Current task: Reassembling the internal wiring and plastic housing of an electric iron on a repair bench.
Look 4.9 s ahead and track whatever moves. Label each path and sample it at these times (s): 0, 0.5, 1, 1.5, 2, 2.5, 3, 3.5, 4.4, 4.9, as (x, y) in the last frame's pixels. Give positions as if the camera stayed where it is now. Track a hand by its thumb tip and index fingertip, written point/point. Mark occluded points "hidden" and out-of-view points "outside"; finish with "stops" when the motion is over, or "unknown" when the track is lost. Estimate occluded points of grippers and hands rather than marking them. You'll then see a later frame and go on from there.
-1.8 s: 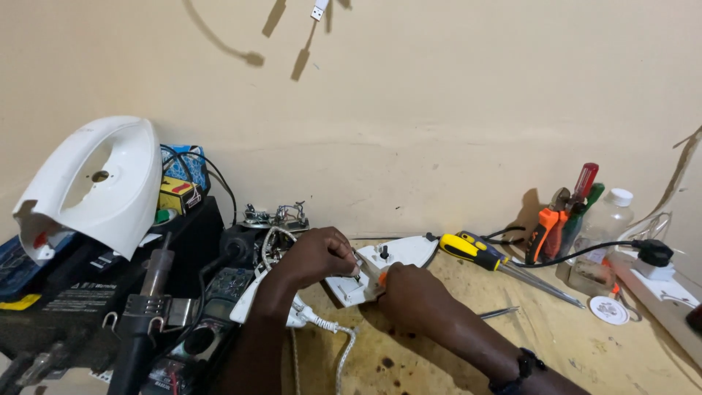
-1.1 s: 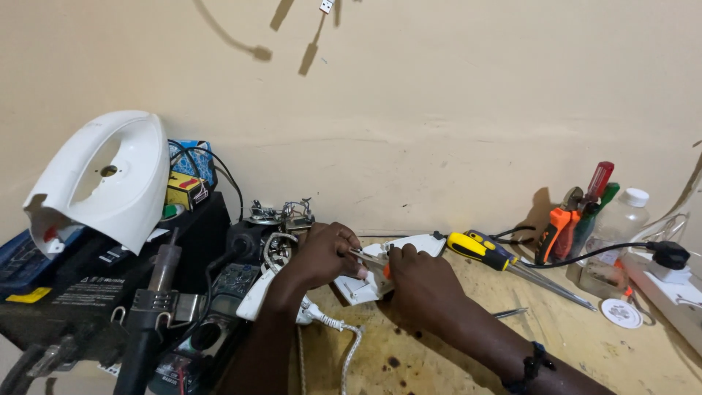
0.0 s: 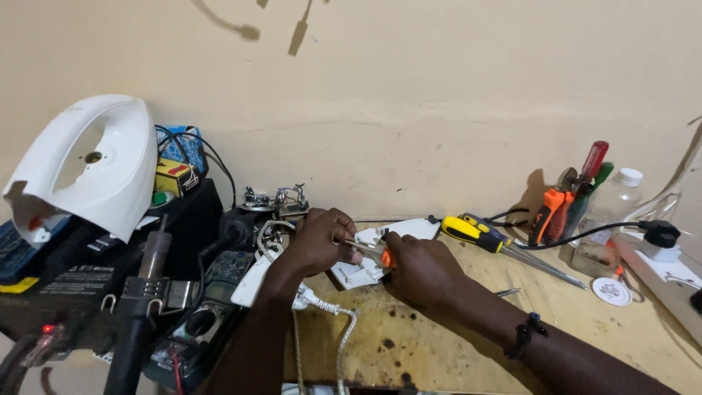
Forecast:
orange-handled long-nose pliers: (386, 258) (381, 261) (375, 268) (377, 269) (419, 226) (428, 246) (426, 238) (429, 243) (464, 261) (464, 261)
right hand: (392, 277)/(390, 249) (392, 284)/(393, 247) (389, 283)/(387, 246) (391, 282)/(388, 245) (413, 223)/(424, 214) (406, 212)/(429, 222) (405, 209)/(431, 213) (410, 232)/(437, 228) (361, 242)/(361, 240) (394, 214)/(391, 211)

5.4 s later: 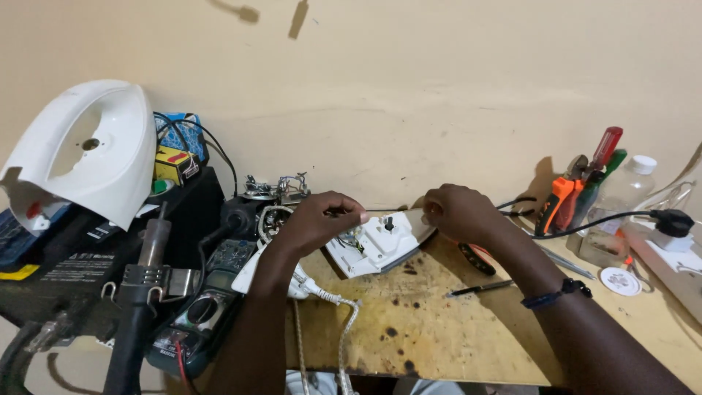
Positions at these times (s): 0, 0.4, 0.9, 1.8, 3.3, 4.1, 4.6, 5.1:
left hand: (362, 216)/(365, 211) (350, 220)/(358, 213) (328, 239)/(342, 229) (338, 238)/(351, 225) (340, 218)/(345, 220) (344, 215)/(348, 219) (347, 235)/(353, 231) (345, 244)/(351, 242)
right hand: (431, 216)/(427, 211) (459, 234)/(457, 236) (375, 227)/(369, 223) (370, 223)/(356, 221) (355, 239)/(347, 235) (351, 257)/(349, 246) (352, 252)/(349, 249) (371, 258)/(368, 257)

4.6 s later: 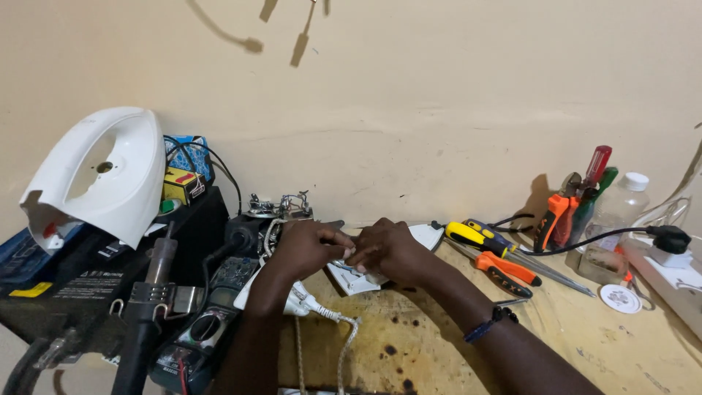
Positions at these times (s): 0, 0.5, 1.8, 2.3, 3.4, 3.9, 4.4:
white iron base with soleplate: (376, 263) (376, 263) (376, 263) (389, 274) (374, 272) stops
left hand: (347, 251)/(353, 247) (344, 261)/(351, 259) (346, 265)/(353, 258) (357, 279)/(361, 263) (357, 273)/(367, 257) (354, 275)/(365, 263) (355, 278)/(367, 263)
right hand: (352, 268)/(349, 265) (371, 274)/(367, 273) (409, 235)/(403, 229) (403, 244)/(397, 242) (379, 288)/(383, 285) (378, 301)/(376, 293) (382, 291)/(377, 279)

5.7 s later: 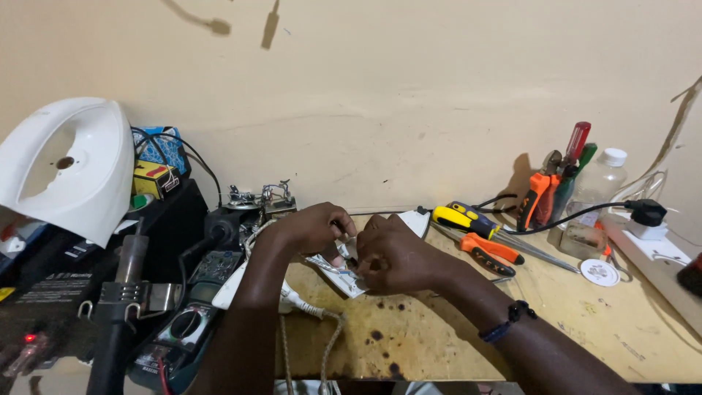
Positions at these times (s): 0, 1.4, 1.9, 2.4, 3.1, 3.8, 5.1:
dark grey plastic terminal cover: hidden hidden (323, 234) (323, 234) (325, 229) (348, 197) (369, 242)
white iron base with soleplate: (359, 260) (371, 271) (370, 276) stops
left hand: (339, 263)/(351, 237) (352, 286)/(368, 239) (362, 194)/(363, 197) (288, 157)/(304, 171) (331, 242)/(323, 214) (359, 200)/(335, 169) (355, 213)/(361, 210)
right hand: (360, 278)/(366, 274) (372, 281)/(369, 234) (403, 201)/(403, 198) (399, 213)/(399, 211) (401, 214)/(400, 212) (375, 221)/(373, 169) (383, 270)/(368, 214)

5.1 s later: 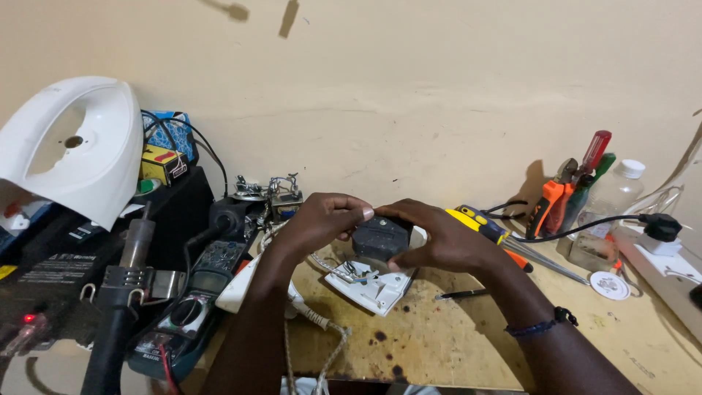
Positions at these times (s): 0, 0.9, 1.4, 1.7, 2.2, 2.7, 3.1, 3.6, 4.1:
dark grey plastic terminal cover: (380, 239) (379, 252) (376, 256) (377, 257) (381, 261) (382, 258) (384, 261) (384, 263) (380, 267)
left hand: (365, 210)/(370, 207) (373, 224)/(378, 213) (371, 226)/(375, 217) (371, 229)/(371, 223) (375, 239)/(373, 226) (374, 232)/(377, 220) (378, 237)/(380, 224) (376, 235)/(382, 223) (376, 237)/(380, 229)
right hand: (390, 269)/(377, 212) (386, 297)/(376, 224) (380, 300)/(371, 230) (383, 290)/(369, 233) (392, 290)/(370, 234) (409, 263)/(403, 242) (411, 268)/(408, 248) (414, 256)/(408, 244) (409, 264)/(407, 249)

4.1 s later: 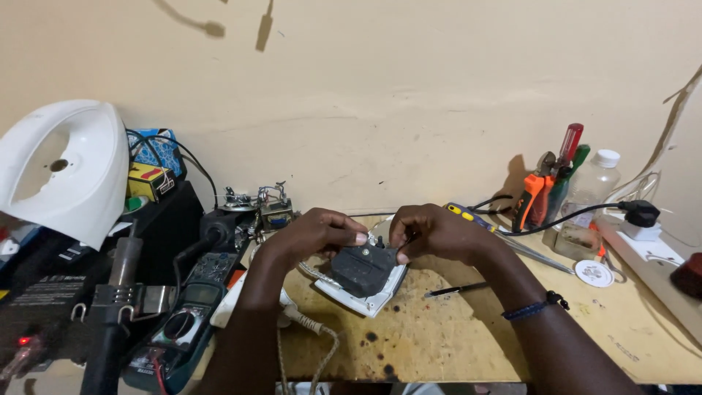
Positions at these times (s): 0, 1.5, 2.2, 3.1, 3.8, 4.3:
dark grey plastic terminal cover: (363, 269) (349, 270) (351, 267) (333, 256) stops
white iron housing with handle: (59, 173) (59, 173) (59, 173) (59, 173) (19, 160) (10, 150)
left hand: (361, 239)/(366, 231) (355, 257)/(357, 232) (352, 254)/(360, 229) (306, 181)/(309, 193) (315, 179)/(311, 207) (320, 188)/(319, 202)
right hand: (396, 264)/(393, 249) (380, 264)/(378, 249) (391, 222)/(388, 217) (344, 189)/(337, 183) outside/(54, 182) (20, 134)/(49, 158)

